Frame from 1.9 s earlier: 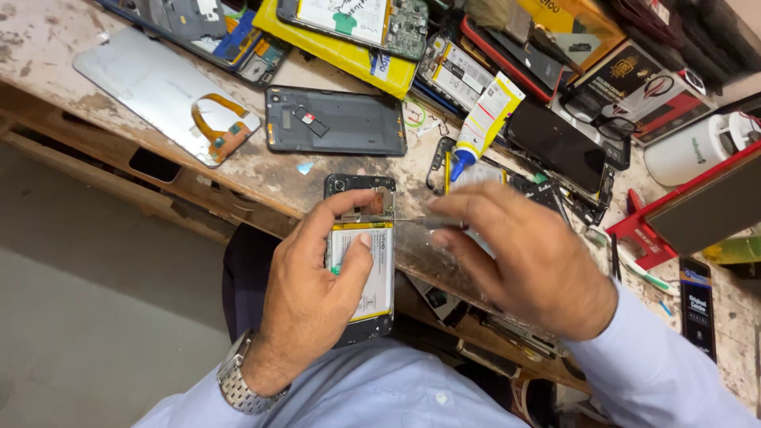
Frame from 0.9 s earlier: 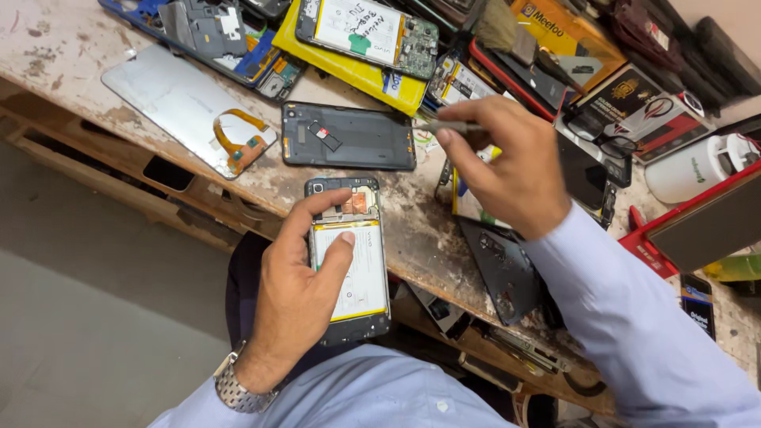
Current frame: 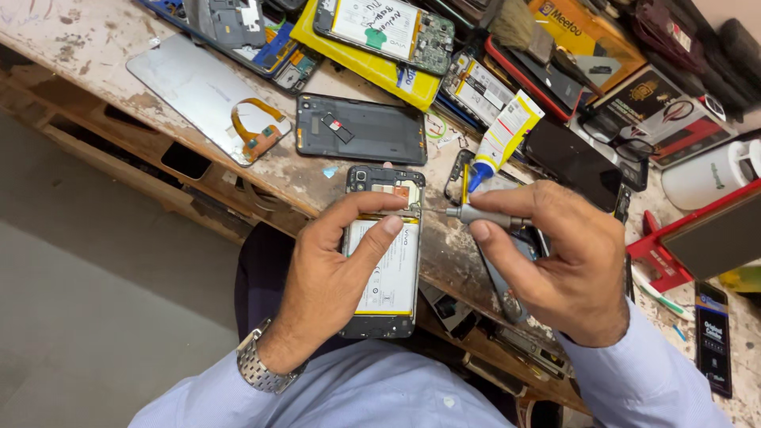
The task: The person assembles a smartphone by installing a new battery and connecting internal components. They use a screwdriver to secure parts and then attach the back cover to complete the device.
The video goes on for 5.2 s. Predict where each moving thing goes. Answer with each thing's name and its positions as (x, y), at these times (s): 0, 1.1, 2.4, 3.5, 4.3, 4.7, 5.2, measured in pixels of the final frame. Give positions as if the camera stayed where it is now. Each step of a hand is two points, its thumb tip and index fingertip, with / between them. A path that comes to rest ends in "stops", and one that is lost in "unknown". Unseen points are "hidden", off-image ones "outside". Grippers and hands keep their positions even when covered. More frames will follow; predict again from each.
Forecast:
smartphone body: (383, 253) (387, 258) (396, 267) (405, 271) (397, 267) (340, 266) (326, 265)
silver precision screwdriver: (478, 215) (472, 233) (439, 240) (441, 246) (430, 234) (418, 208) (423, 215)
left hand: (395, 224)/(401, 205) (401, 231)/(401, 198) (404, 258)/(387, 159) (410, 257)/(389, 158) (401, 254)/(379, 166) (339, 254)/(293, 170) (322, 250)/(272, 176)
right hand: (478, 224)/(484, 202) (472, 243)/(477, 216) (458, 255)/(483, 245) (452, 268)/(464, 237) (427, 251)/(438, 222) (425, 226)/(438, 219) (384, 147)/(389, 140)

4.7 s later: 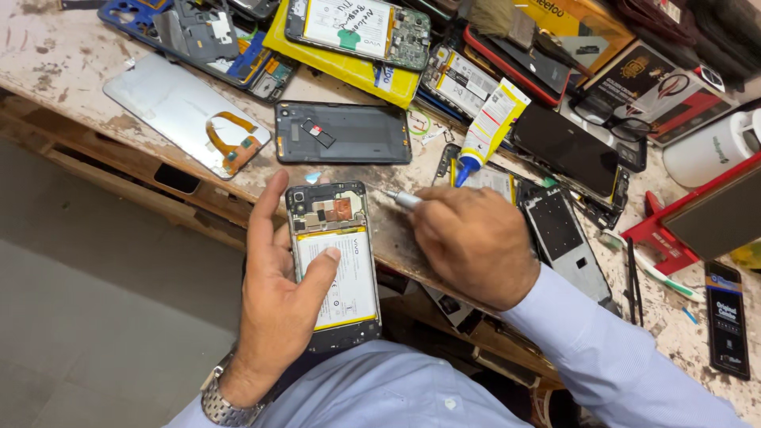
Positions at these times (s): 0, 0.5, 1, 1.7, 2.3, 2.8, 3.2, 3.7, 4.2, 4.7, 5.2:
smartphone body: (334, 266) (321, 266) (312, 261) (373, 255) (400, 264) (399, 267) (390, 272) (375, 271) (370, 269) (328, 275) (304, 284)
small SIM card tray: (319, 133) (319, 133) (306, 127) (420, 226) (429, 237) (427, 245) (418, 241) (401, 241) (395, 238) (433, 240) (426, 238)
left hand: (332, 254)/(279, 175) (315, 252)/(260, 182) (301, 248)/(246, 179) (394, 247)/(396, 231) (423, 259)/(423, 246) (417, 260)/(417, 248) (413, 260)/(408, 249) (397, 255)/(393, 248) (390, 252)/(386, 245) (334, 247)/(332, 228) (302, 264)/(265, 196)
right hand: (418, 219)/(431, 211) (370, 142)/(375, 134) (319, 133)/(331, 125) (433, 219)/(431, 205) (443, 243)/(443, 230) (442, 250)/(437, 240) (431, 244)/(426, 241) (417, 247)/(412, 242) (404, 247)/(404, 238) (437, 242)/(443, 229) (405, 164)/(410, 134)

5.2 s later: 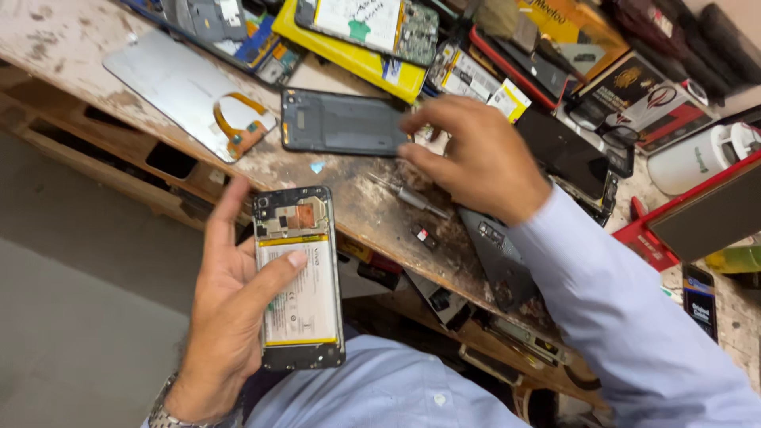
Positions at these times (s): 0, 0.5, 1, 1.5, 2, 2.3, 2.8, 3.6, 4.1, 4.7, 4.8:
smartphone body: (298, 277) (276, 298) (243, 261) (247, 240) (246, 235) (253, 242) (265, 246) (271, 254) (281, 264) (265, 262) (265, 262)
black-blue phone back cover: (346, 124) (326, 115) (315, 125) (321, 235) (325, 227) (336, 236) (346, 249) (358, 263) (357, 276) (360, 281) (375, 286)
left hand: (298, 256)/(260, 185) (262, 275)/(290, 233) (258, 252)/(263, 186) (316, 274)/(235, 128) (313, 258)/(238, 133) (317, 264)/(274, 153) (326, 278)/(296, 168) (335, 301)/(282, 169) (346, 312)/(302, 183) (308, 292)/(298, 175) (297, 307)/(308, 178)
right hand: (403, 160)/(409, 131) (353, 159)/(349, 75) (368, 182)/(355, 104) (405, 288)/(364, 194) (407, 281)/(377, 193) (389, 201)/(379, 178) (384, 209)/(372, 189) (389, 217)/(391, 201) (390, 217)/(389, 196) (412, 235)/(392, 221) (436, 257)/(405, 241)

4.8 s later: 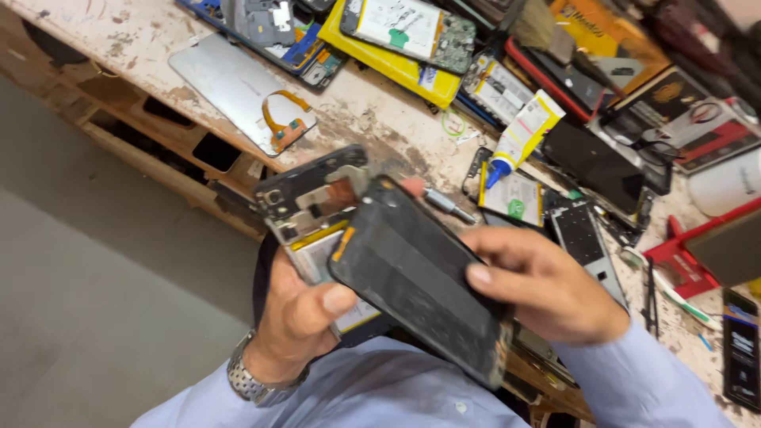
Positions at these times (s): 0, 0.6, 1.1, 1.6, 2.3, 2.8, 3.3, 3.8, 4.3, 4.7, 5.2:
smartphone body: (321, 247) (368, 248) (386, 239) (376, 227) (377, 218) (359, 224) (359, 200) (365, 217) (374, 250) (397, 253) (389, 258)
black-blue phone back cover: (421, 281) (505, 301) (586, 257) (555, 226) (377, 214) (358, 221) (359, 197) (365, 215) (374, 250) (395, 257) (386, 263)
left hand: (352, 289)/(364, 176) (284, 199)/(385, 180) (316, 181)/(407, 172) (288, 171)/(399, 154) (294, 189)/(400, 168) (342, 175)/(384, 159) (353, 168)/(368, 118) (372, 209)/(373, 122) (365, 236)/(390, 175) (332, 211)/(344, 194) (335, 209)/(346, 199)
right hand: (475, 264)/(444, 247) (586, 305)/(488, 279) (672, 288)/(548, 231) (593, 278)/(551, 201) (364, 279)/(378, 213) (372, 289)/(386, 213) (414, 272)/(406, 229) (464, 248)/(449, 249) (432, 280)/(433, 264) (434, 278)/(441, 265) (428, 280)/(430, 270)

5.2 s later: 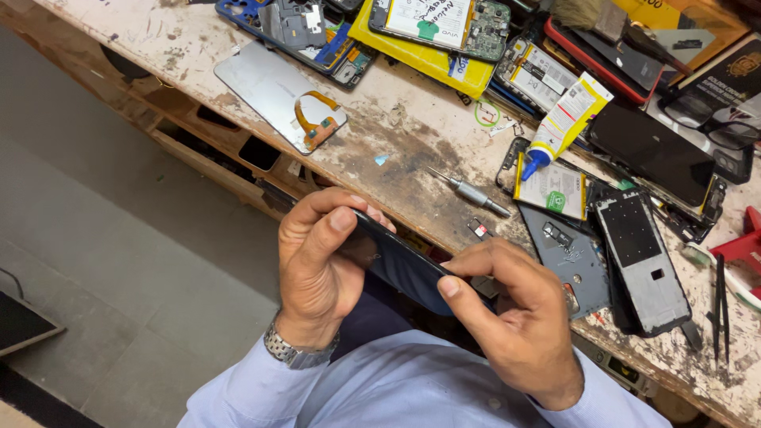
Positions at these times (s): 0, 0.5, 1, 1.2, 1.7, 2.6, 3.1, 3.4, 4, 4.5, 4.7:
smartphone body: (402, 262) (403, 263) (421, 243) (416, 235) (427, 267) (444, 256) (431, 251) (438, 249) (401, 253) (401, 245) (403, 247)
left hand: (344, 215)/(356, 204) (342, 218)/(355, 208) (410, 235)/(367, 170) (416, 230)/(426, 190) (424, 272)/(432, 242) (431, 268)/(435, 244) (400, 252)/(399, 235) (405, 251)/(401, 236) (406, 258)/(402, 236) (400, 249)/(404, 232) (403, 251)/(401, 226)
right hand: (445, 283)/(448, 272) (441, 284)/(444, 271) (429, 273)/(447, 253) (418, 297)/(425, 263) (478, 237)/(475, 219) (462, 263)/(461, 244) (475, 249)/(480, 230) (477, 248)/(483, 232) (440, 256)/(439, 238) (428, 252)/(432, 236) (435, 251)/(441, 237)

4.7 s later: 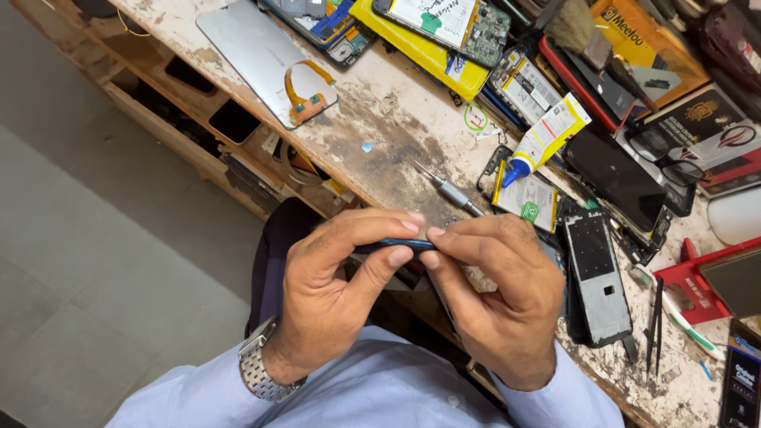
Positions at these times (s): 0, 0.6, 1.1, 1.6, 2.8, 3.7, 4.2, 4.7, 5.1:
smartphone body: (402, 245) (410, 253) (417, 254) (434, 253) (399, 247) (367, 259) (395, 254) (420, 264) (422, 268)
small SIM card tray: (458, 233) (458, 233) (458, 233) (458, 233) (458, 233) (467, 240) (482, 227) (437, 260) hidden
left hand: (404, 250)/(405, 223) (418, 261)/(421, 230) (426, 262)/(429, 235) (413, 273)/(416, 244) (351, 240)/(340, 205) (333, 213)/(350, 200) (388, 223)/(401, 193) (368, 286)/(371, 272) (362, 297)/(367, 280)
right hand: (431, 253)/(442, 239) (439, 253)/(446, 235) (449, 265)/(454, 242) (466, 264)/(472, 230) (450, 271)/(460, 254) (466, 240)/(477, 235) (492, 234)/(495, 229) (459, 265)/(450, 248) (442, 275)/(423, 255)

